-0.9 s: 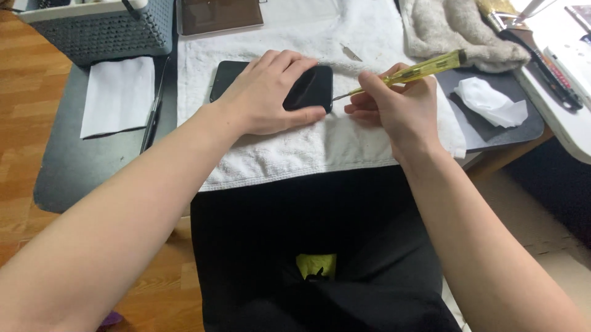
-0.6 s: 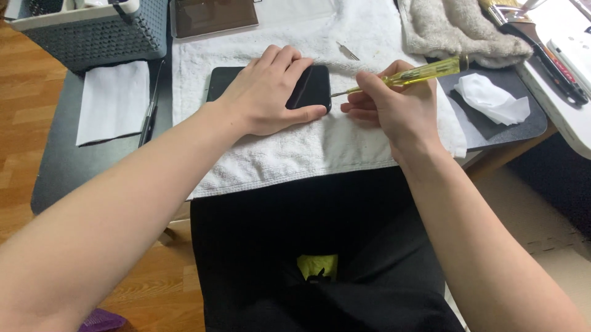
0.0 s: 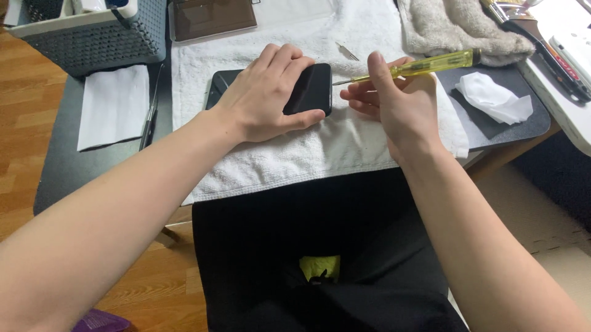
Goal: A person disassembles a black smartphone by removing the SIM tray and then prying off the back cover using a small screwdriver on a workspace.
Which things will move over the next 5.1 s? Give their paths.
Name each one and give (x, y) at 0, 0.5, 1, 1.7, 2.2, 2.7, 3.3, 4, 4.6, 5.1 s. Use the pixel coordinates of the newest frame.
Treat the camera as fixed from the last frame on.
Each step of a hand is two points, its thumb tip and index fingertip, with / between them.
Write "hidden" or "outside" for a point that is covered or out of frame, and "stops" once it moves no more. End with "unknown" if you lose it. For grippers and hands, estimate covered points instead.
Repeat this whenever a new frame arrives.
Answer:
black smartphone: (269, 91) (266, 104) (267, 104) (266, 103) (266, 101) (261, 106) (258, 106) (259, 104) (262, 107) (266, 120)
yellow-handled screwdriver: (406, 70) (388, 72) (403, 73) (402, 77) (399, 72) (392, 76) (394, 82) (393, 83) (392, 84) (390, 96)
left hand: (324, 116)/(310, 66) (318, 79)/(333, 75) (320, 146)/(314, 84) (327, 130)/(314, 84) (327, 133)/(316, 85) (315, 95)/(313, 65) (315, 129)/(317, 82) (316, 133)/(313, 86) (309, 141)/(306, 83) (264, 92)/(265, 69)
right hand: (370, 53)/(356, 88) (346, 67)/(355, 85) (364, 62)/(358, 90) (361, 71)/(371, 88) (354, 72)/(368, 89) (350, 74)/(360, 90) (350, 78)/(364, 93) (346, 83)/(362, 98) (344, 86)/(357, 94) (424, 97)/(382, 66)

